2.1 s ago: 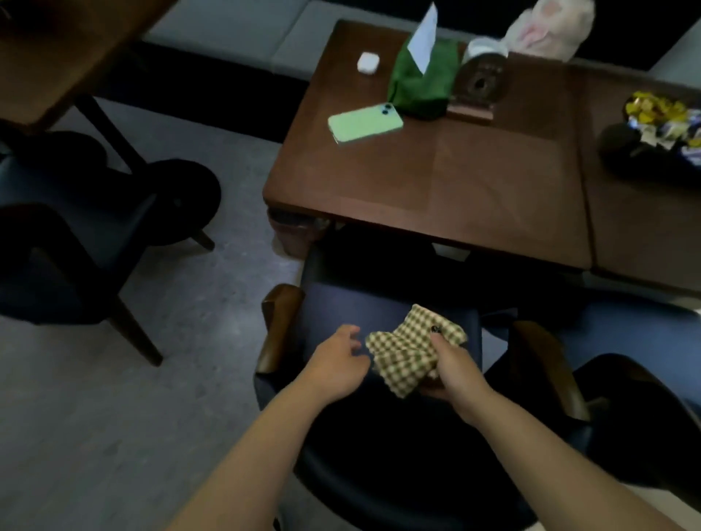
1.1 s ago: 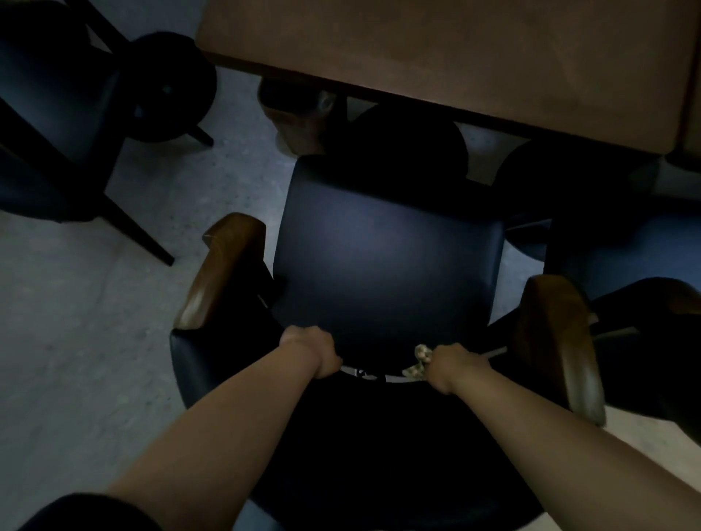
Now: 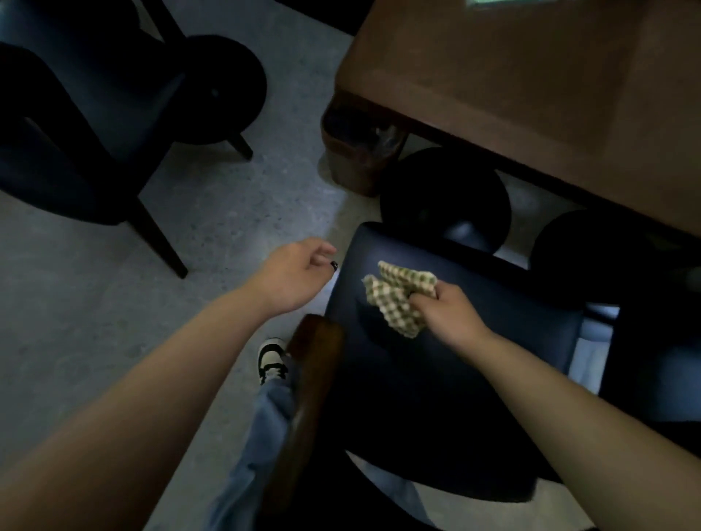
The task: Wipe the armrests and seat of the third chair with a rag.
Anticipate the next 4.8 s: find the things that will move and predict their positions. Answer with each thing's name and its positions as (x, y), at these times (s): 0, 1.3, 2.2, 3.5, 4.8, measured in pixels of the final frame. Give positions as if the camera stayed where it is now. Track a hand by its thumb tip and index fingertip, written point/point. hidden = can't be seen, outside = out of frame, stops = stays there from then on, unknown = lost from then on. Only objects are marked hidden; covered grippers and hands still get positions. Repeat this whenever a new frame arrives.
yellow checkered rag: (398, 297) (319, 293) (369, 222) (551, 273) (578, 387)
left hand: (327, 262)/(335, 250) (288, 277)/(273, 264) (343, 241)/(340, 217) (445, 329)/(488, 272) (447, 329)/(487, 268)
right hand: (409, 298)/(397, 289) (324, 290)/(326, 286) (348, 242)/(348, 234) (552, 278)/(559, 280) (572, 387)/(569, 395)

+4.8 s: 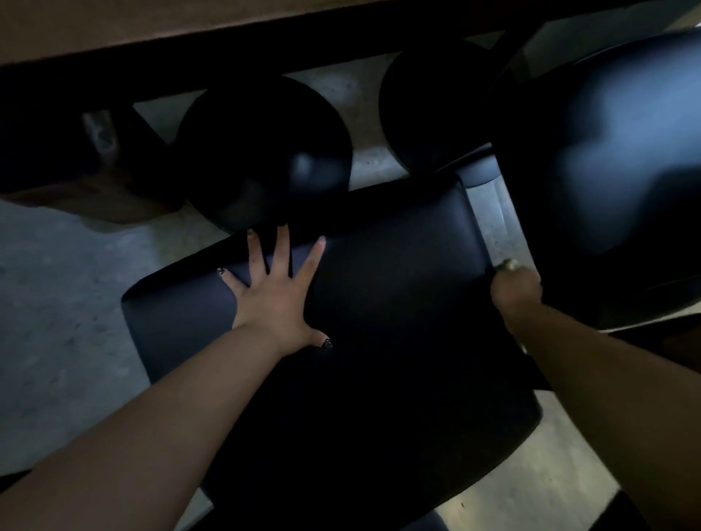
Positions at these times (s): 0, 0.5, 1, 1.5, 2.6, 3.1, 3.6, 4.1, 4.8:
yellow checkered rag: (510, 267) (379, 182) (161, 259) (168, 270) (138, 318) (187, 378) (180, 383) (224, 362) (248, 331)
left hand: (335, 341)/(321, 233) (206, 355)/(140, 279) (176, 375)/(175, 362) (141, 400)/(148, 387) (122, 399)/(174, 388) (132, 387)/(164, 384) (130, 386)/(134, 379) (174, 378)/(154, 354) (139, 371)/(155, 376)
right hand: (505, 274)/(507, 279) (345, 179)/(354, 184) (78, 296)/(114, 296) (123, 304)/(146, 268) (150, 366)/(123, 317) (198, 445)/(174, 412) (218, 364)/(236, 322) (269, 326)/(265, 298) (341, 296)/(333, 284)

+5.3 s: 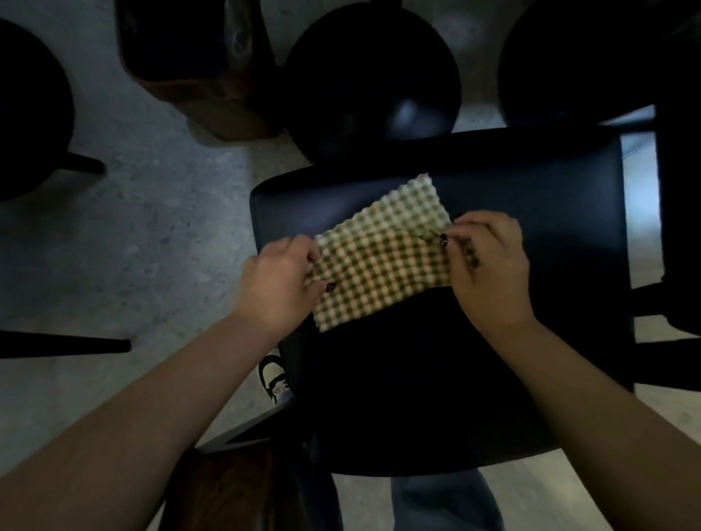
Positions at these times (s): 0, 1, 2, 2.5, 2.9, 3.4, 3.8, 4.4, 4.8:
yellow checkered rag: (383, 254) (361, 243) (312, 267) (288, 147) (297, 192) (508, 152) (577, 147) (290, 229) (295, 257)
left hand: (327, 282)/(316, 253) (295, 268)/(271, 239) (266, 272)/(266, 275) (251, 264)/(247, 247) (244, 259)/(261, 229) (387, 254)/(398, 188) (326, 241)/(300, 187) (257, 299)/(270, 265) (266, 307)/(275, 271)
right hand: (457, 239)/(453, 231) (432, 184)/(432, 176) (339, 261)/(365, 243) (305, 193)/(297, 147) (286, 221)/(263, 186) (520, 182)/(505, 135) (574, 186)/(585, 134) (292, 280)/(279, 234) (310, 279)/(292, 251)

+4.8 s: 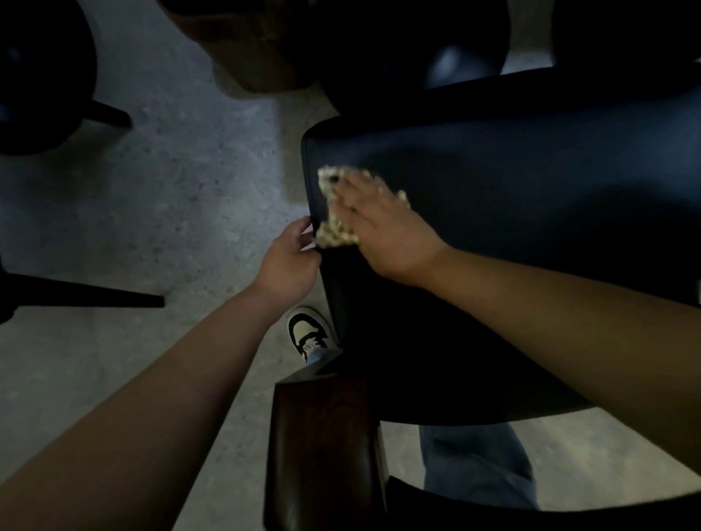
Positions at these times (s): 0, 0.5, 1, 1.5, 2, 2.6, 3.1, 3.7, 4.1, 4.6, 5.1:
yellow checkered rag: (348, 206) (446, 115) (610, 108) (495, 165) (541, 115) (686, 231) (674, 244) (668, 354) (648, 338) (681, 226) (642, 206)
left hand: (317, 258)/(324, 222) (334, 236)/(313, 164) (387, 211)/(411, 107) (434, 244)/(463, 85) (437, 245)/(454, 91) (429, 247)/(461, 93) (433, 254)/(470, 95) (455, 248)/(526, 91) (477, 187)/(613, 66) stops
right hand: (365, 228)/(344, 200) (450, 132)/(457, 83) (606, 147)/(614, 96) (514, 188)/(493, 144) (542, 140)/(548, 93) (668, 252)/outside (640, 260)/outside (636, 361)/(690, 366) (611, 321)/(657, 352) (653, 251)/(700, 232) (632, 229)/(645, 208)

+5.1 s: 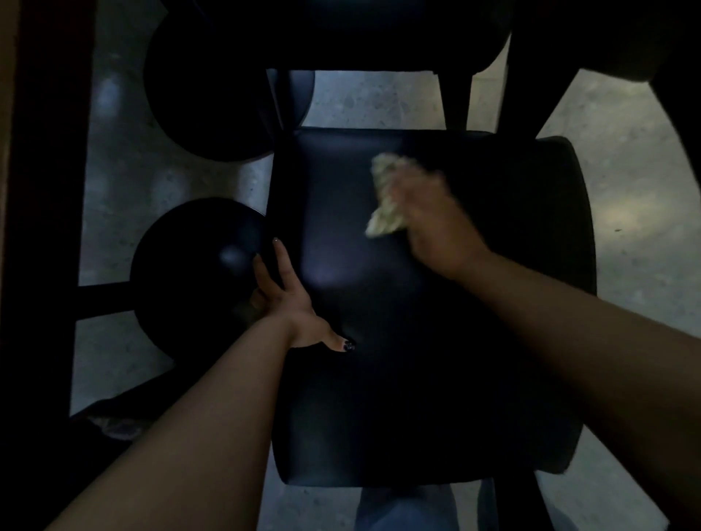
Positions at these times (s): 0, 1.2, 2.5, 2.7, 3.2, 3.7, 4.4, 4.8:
yellow checkered rag: (392, 195) (487, 230) (534, 217) (454, 331) (490, 192) (454, 184) (396, 212) (371, 290)
left hand: (353, 340)/(271, 235) (351, 344)/(275, 234) (347, 334)/(408, 239) (350, 335)/(404, 239) (335, 336)/(255, 289) (424, 396)/(315, 395) (419, 440)/(331, 393) (405, 425)/(328, 396)
right hand: (413, 209)/(395, 188) (474, 262)/(492, 217) (531, 259)/(544, 203) (459, 366)/(449, 317) (494, 220)/(497, 161) (470, 212)/(452, 154) (424, 233)/(388, 202) (379, 321)/(350, 280)

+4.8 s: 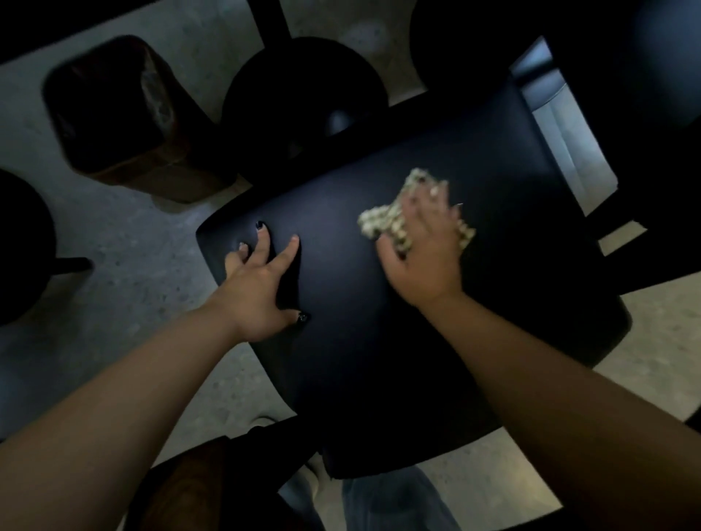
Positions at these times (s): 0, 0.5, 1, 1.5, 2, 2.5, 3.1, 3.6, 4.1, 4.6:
yellow checkered rag: (410, 214) (373, 162) (354, 270) (390, 245) (367, 384) (382, 376) (432, 241) (472, 184) (343, 264) (394, 155)
left hand: (303, 310)/(294, 227) (274, 324)/(229, 250) (276, 338)/(247, 248) (293, 335)/(244, 252) (302, 328)/(233, 252) (301, 329)/(235, 249) (296, 338)/(237, 250) (300, 336)/(233, 251) (299, 333)/(232, 251) (300, 335)/(237, 249)
right hand: (387, 235)/(407, 193) (356, 173)/(371, 136) (371, 285)/(345, 259) (400, 275)/(378, 239) (358, 407)/(325, 395) (377, 403)/(348, 390) (436, 274)/(421, 231) (480, 208)/(472, 165) (349, 277)/(326, 247) (385, 163)/(395, 120)

